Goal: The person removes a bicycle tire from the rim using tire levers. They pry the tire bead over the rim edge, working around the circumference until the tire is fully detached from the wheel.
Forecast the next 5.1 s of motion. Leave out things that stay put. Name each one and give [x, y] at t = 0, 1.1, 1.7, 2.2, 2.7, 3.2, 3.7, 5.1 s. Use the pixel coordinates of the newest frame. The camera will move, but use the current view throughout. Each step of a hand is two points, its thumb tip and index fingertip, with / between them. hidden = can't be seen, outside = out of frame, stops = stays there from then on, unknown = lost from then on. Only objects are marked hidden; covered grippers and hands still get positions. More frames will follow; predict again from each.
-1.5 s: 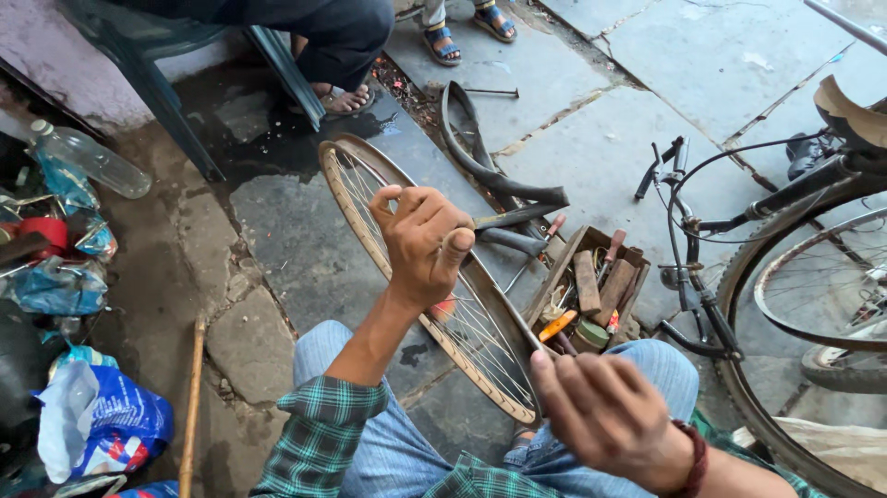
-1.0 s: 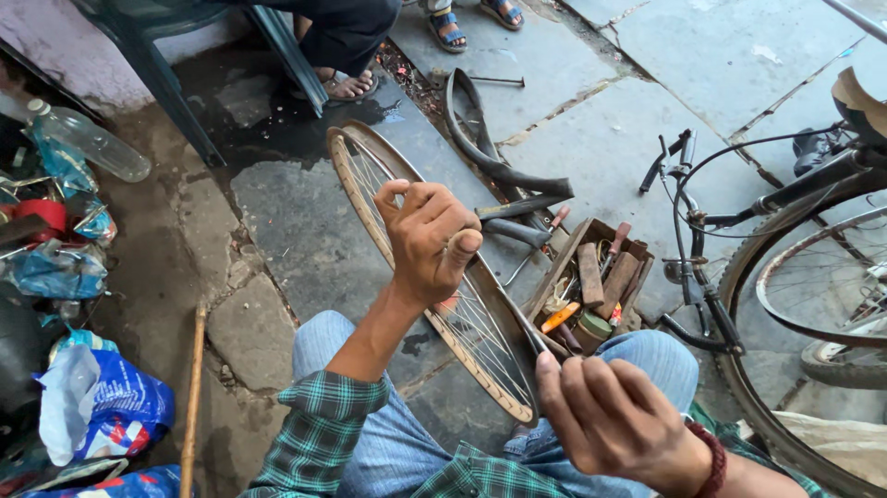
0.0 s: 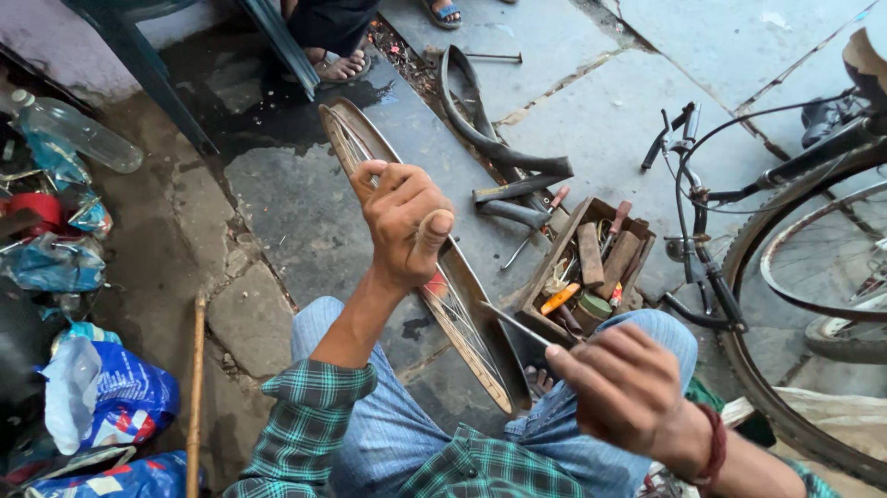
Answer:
rusty spoked bicycle wheel rim: [427, 263] [430, 256] [432, 254] [430, 251] [432, 248] [434, 249] [443, 252] [442, 255]
flat metal tire lever: [527, 332] [535, 328] [542, 339] [544, 312] [532, 335] [520, 322] [523, 311] [551, 256]
left hand: [447, 212]/[444, 220] [451, 216]/[440, 224] [461, 217]/[445, 221] [452, 212]/[438, 221] [455, 215]/[441, 222] [454, 223]/[440, 227] [501, 286]/[458, 226] [502, 241]/[449, 229]
right hand: [586, 364]/[560, 339] [590, 357]/[564, 335] [589, 385]/[571, 359] [594, 319]/[583, 322] [583, 344]/[567, 326] [538, 330]/[550, 323] [539, 311]/[539, 330] [535, 277]/[534, 294]

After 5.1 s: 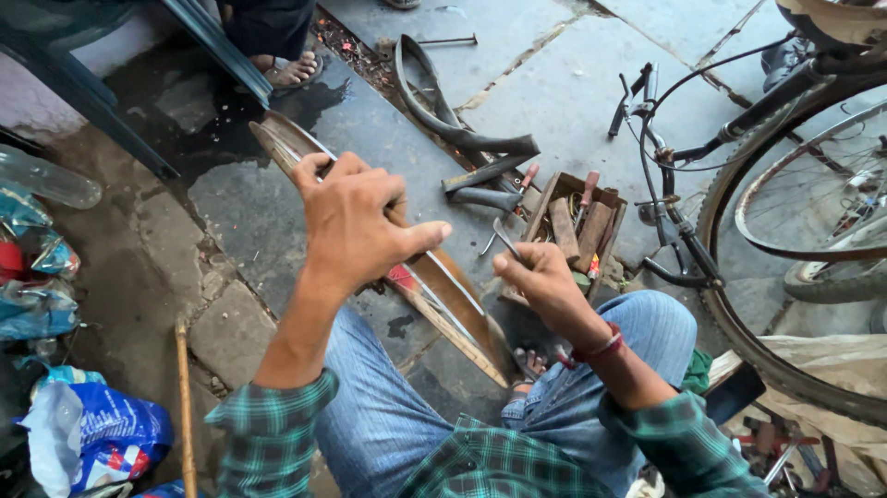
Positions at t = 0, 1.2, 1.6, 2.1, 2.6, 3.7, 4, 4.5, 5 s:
rusty spoked bicycle wheel rim: [388, 252] [378, 224] [376, 226] [368, 225] [361, 215] [350, 209] [362, 194] [383, 223] [337, 223]
flat metal tire lever: [507, 242] [492, 225] [484, 264] [498, 260] [505, 247] [528, 230] [480, 262] [467, 292] [541, 266]
brown rubber rim strip: hidden hidden hidden hidden hidden [462, 266] [459, 251] [439, 239] [489, 243]
left hand: [448, 231]/[392, 224] [378, 146]/[340, 154] [366, 142]/[329, 150] [374, 141]/[333, 151] [385, 151]/[361, 157] [425, 180]/[386, 189] [464, 188]/[420, 204] [405, 162]/[377, 174] [418, 227]/[379, 230]
right hand: [493, 265]/[494, 282] [492, 246]/[490, 251] [490, 276]/[495, 260] [493, 273]/[498, 247] [502, 263]/[500, 255] [516, 245]/[518, 259] [491, 275]/[488, 254] [490, 272]/[475, 261] [566, 267]/[561, 262]

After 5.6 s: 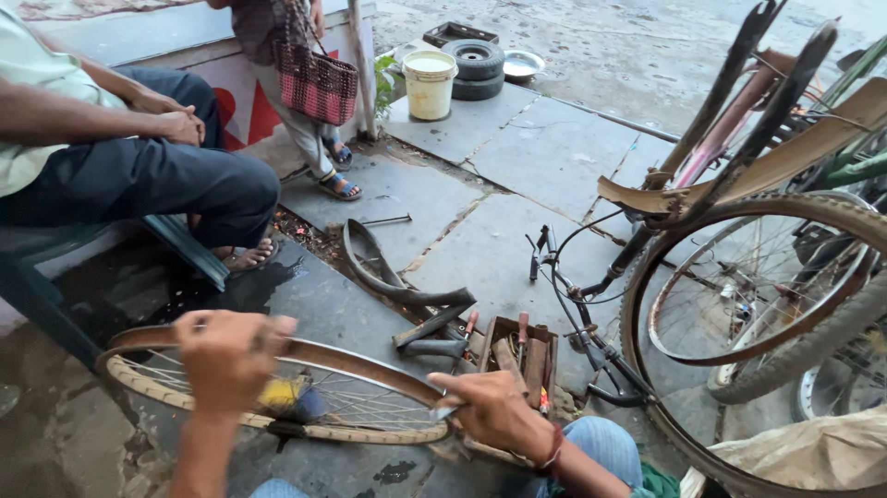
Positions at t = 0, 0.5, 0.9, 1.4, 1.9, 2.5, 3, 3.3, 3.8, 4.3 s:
rusty spoked bicycle wheel rim: [280, 387] [272, 397] [282, 403] [281, 402] [256, 389] [235, 365] [296, 396] [276, 375] [323, 393] [312, 390]
flat metal tire lever: [446, 411] [417, 430] [406, 458] [390, 445] [388, 441] [448, 400] [451, 410] [445, 404] [452, 432] [460, 466]
brown rubber rim strip: [402, 383] [379, 379] [378, 400] [367, 384] [389, 432] [412, 482] [449, 467] [437, 451] [433, 425] [422, 403]
left hand: [289, 318]/[265, 333] [316, 336]/[289, 351] [328, 349]/[302, 359] [287, 315]/[263, 334] [297, 308]/[276, 322] [366, 377]/[332, 381] [281, 317]/[255, 342] [408, 405]/[372, 401] [348, 337]/[318, 358] [313, 322]/[293, 339]
right hand: [447, 401]/[432, 375] [435, 411]/[397, 393] [420, 434]/[383, 413] [398, 418]/[373, 398] [394, 407]/[376, 387] [431, 395]/[427, 399] [434, 409]/[435, 424] [429, 403]/[428, 419] [430, 467]/[440, 418] [458, 437]/[455, 416]

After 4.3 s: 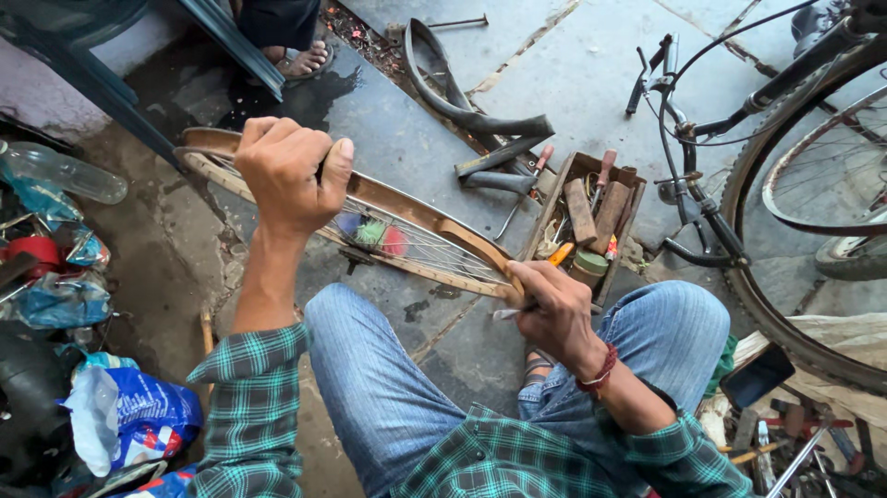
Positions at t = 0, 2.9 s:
brown rubber rim strip: [478, 246] [759, 240]
right hand: [512, 286]/[512, 266] [613, 336]/[613, 322]

